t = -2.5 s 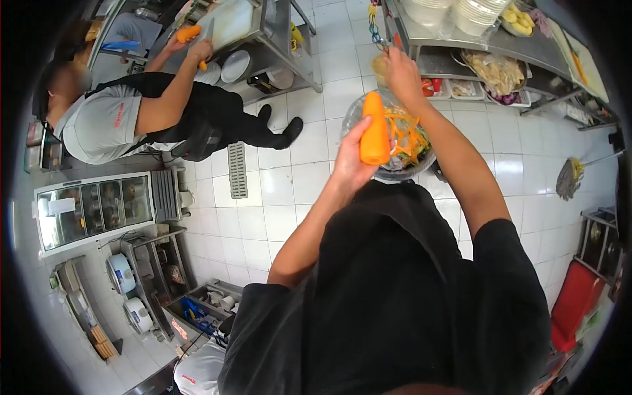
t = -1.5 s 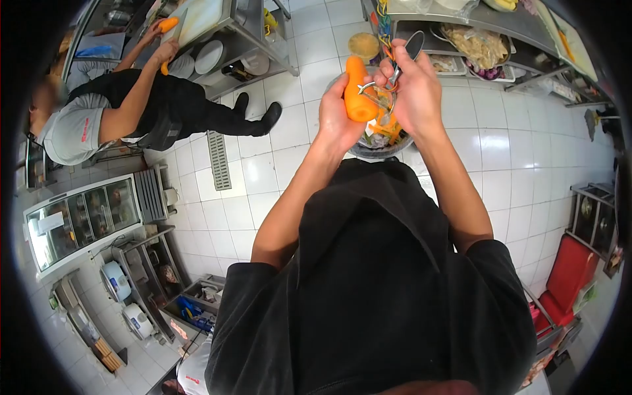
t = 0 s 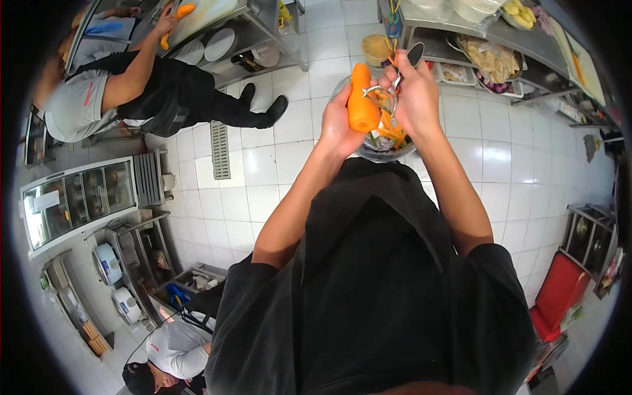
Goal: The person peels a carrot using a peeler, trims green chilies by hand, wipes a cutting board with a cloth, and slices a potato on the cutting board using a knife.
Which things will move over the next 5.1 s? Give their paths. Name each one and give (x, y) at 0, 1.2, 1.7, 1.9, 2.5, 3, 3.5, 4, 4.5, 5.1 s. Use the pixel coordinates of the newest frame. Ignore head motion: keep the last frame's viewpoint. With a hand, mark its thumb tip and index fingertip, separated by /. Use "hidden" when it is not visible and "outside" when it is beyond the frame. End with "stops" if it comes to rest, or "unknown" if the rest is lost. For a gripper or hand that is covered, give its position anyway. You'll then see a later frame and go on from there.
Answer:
large peeled carrot: (362, 99) (337, 128) (366, 105) (367, 105) (350, 127) (360, 107) (356, 117) (343, 123) (367, 107) (359, 123)
black-handled metal peeler: (397, 78) (396, 30) (402, 85) (401, 87) (398, 34) (398, 85) (384, 88) (399, 37) (399, 82) (376, 66)
left hand: (347, 84)/(369, 79) (332, 96)/(357, 95) (355, 81)/(374, 80) (358, 81)/(375, 82) (341, 106)/(364, 107) (349, 86)/(370, 84) (351, 92)/(368, 90) (332, 99)/(355, 98) (349, 84)/(372, 81) (341, 98)/(365, 98)
right hand: (402, 52)/(394, 55) (384, 29)/(391, 32) (408, 57)/(397, 57) (408, 58)/(397, 57) (388, 40)/(398, 40) (407, 57)/(394, 58) (387, 60)/(381, 63) (387, 39)/(400, 43) (409, 53)/(397, 55) (376, 43)/(373, 47)

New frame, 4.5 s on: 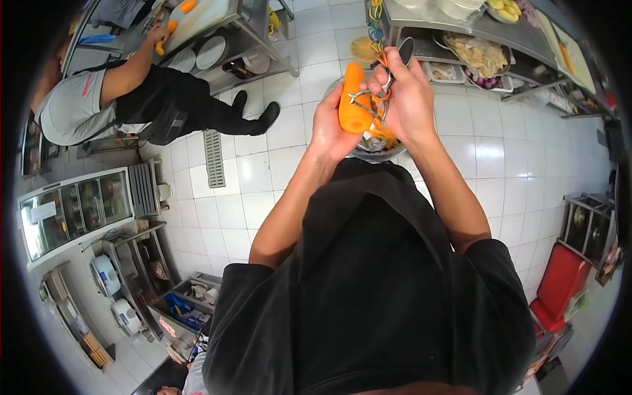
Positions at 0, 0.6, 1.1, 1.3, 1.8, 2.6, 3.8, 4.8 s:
large peeled carrot: (354, 99) (348, 115) (330, 133) (321, 134) (297, 88) outside outside outside
black-handled metal peeler: (387, 79) (364, 66) (391, 52) (410, 67) (412, 75) (358, 92) hidden hidden
left hand: (339, 84)/(361, 81) (332, 98)/(355, 97) (313, 122)/(334, 122) (308, 125)/(323, 124) (294, 85)/(299, 85) outside (325, 106)/(328, 90) (419, 163)/(417, 149)
right hand: (395, 50)/(383, 53) (363, 43)/(361, 47) (380, 50)/(385, 49) (396, 68)/(401, 66) (399, 75)/(405, 71) (352, 85)/(364, 82) (386, 82)/(400, 82) (489, 244)/(493, 240)

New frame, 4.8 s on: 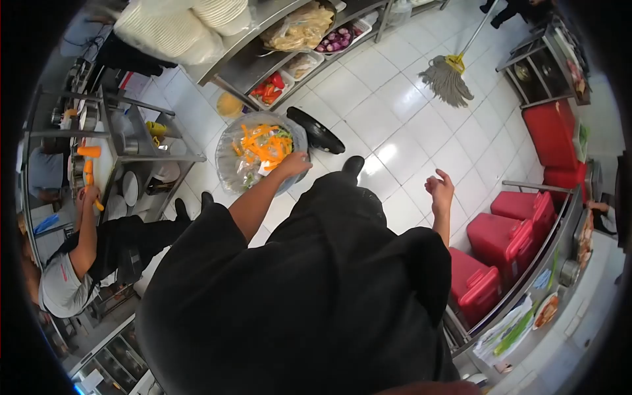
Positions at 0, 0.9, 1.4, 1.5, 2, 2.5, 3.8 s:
left hand: (311, 165)/(305, 155) (392, 34)/(383, 31) outside outside outside unknown
right hand: (431, 178)/(435, 171) (455, 144)/(456, 145) outside outside outside outside outside

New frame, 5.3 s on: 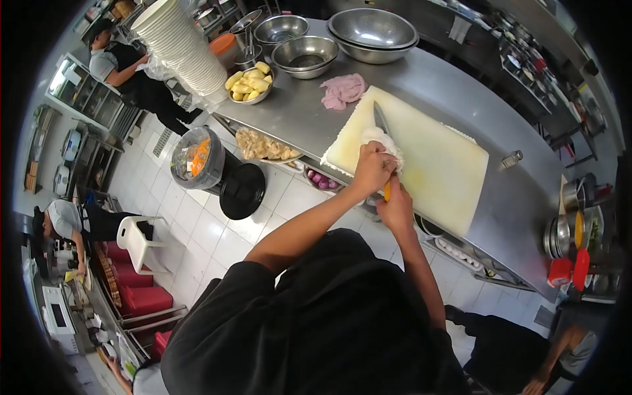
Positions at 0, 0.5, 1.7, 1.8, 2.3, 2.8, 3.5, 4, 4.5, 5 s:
orange-handled chef's knife: (384, 146) (437, 217) (463, 189) stops
stained white cloth: (383, 149) (389, 149) (416, 152) stops
pink cloth: (343, 91) (343, 91) (343, 91) (343, 91) (327, 97) (301, 121) (273, 97) (267, 91) stops
left hand: (392, 164)/(393, 158) (389, 156)/(390, 140) (285, 145)/(287, 143) (265, 149)/(267, 148) (222, 196)/(222, 198) (205, 206)/(204, 205) (189, 197)/(189, 196) (199, 204)/(198, 206) (208, 211)/(206, 214) (206, 210)/(205, 214)
right hand: (384, 199)/(389, 175) (426, 264)/(437, 241) (360, 104)/(367, 100) (339, 89)/(352, 86) (327, 100)/(329, 90) (300, 124)/(300, 116) (295, 99)/(291, 90) (298, 32)/(301, 30) (296, 35)/(300, 35) (296, 32)/(296, 34)

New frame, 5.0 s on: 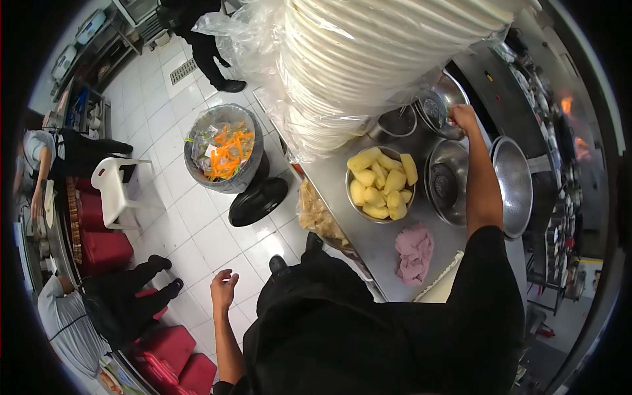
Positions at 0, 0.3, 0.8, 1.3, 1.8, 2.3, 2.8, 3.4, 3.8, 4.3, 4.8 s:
green chili pieces: (441, 116) (441, 116) (439, 122) (441, 140) (444, 197) (327, 304) (307, 368) (304, 359) (298, 352) (297, 342) (303, 344)
left hand: (235, 275)/(230, 271) (235, 277)/(230, 274) (238, 279)/(232, 276) (238, 275)/(232, 272) (357, 219)/(360, 195) (338, 289)/(354, 270) (326, 337)/(339, 331) (322, 330)/(337, 321) (316, 304)/(335, 304) (315, 292)/(330, 292) (318, 299)/(333, 296)
right hand: (449, 109)/(448, 113) (446, 114)/(444, 110) (435, 115)/(445, 116) (436, 106)/(440, 113) (445, 183)/(438, 178) (350, 285)/(360, 279) (340, 344)/(344, 337) (342, 334)/(342, 322) (352, 330)/(344, 314) (350, 322)/(344, 312) (346, 327)/(349, 315)

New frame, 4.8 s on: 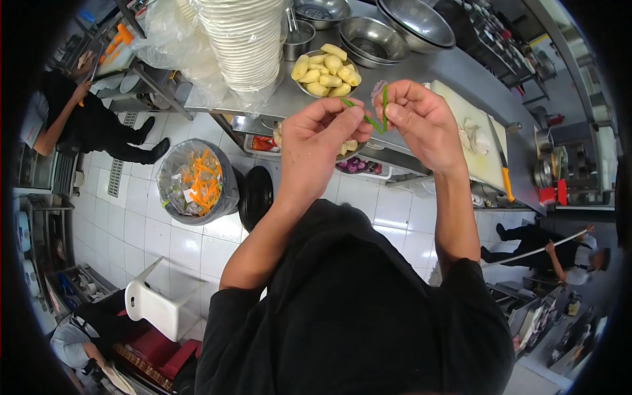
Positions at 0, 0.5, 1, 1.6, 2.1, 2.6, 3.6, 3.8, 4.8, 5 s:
stained white cloth: (476, 136) (476, 136) (476, 136) (476, 136) (476, 136) (476, 136) (423, 99) (406, 107) (400, 104) (400, 104)
green chili pieces: (375, 117) (368, 115) (360, 117) (240, 145) (182, 167) hidden hidden hidden hidden hidden
left hand: (354, 112)/(361, 106) (365, 121)/(366, 108) (363, 125)/(363, 113) (373, 336)/(374, 331) (188, 170)/(188, 166) (249, 173)/(244, 169) (406, 164)/(396, 153) (407, 176)/(400, 167) (321, 203)/(323, 199) (326, 199)/(327, 196)
right hand: (390, 108)/(383, 103) (379, 121)/(379, 115) (371, 124)/(372, 116) (360, 130)/(357, 114) (406, 130)/(404, 127) (461, 173)/(461, 166) (430, 105)/(432, 93) (429, 127)/(427, 118) (401, 226)/(396, 222) (401, 226)/(394, 218)

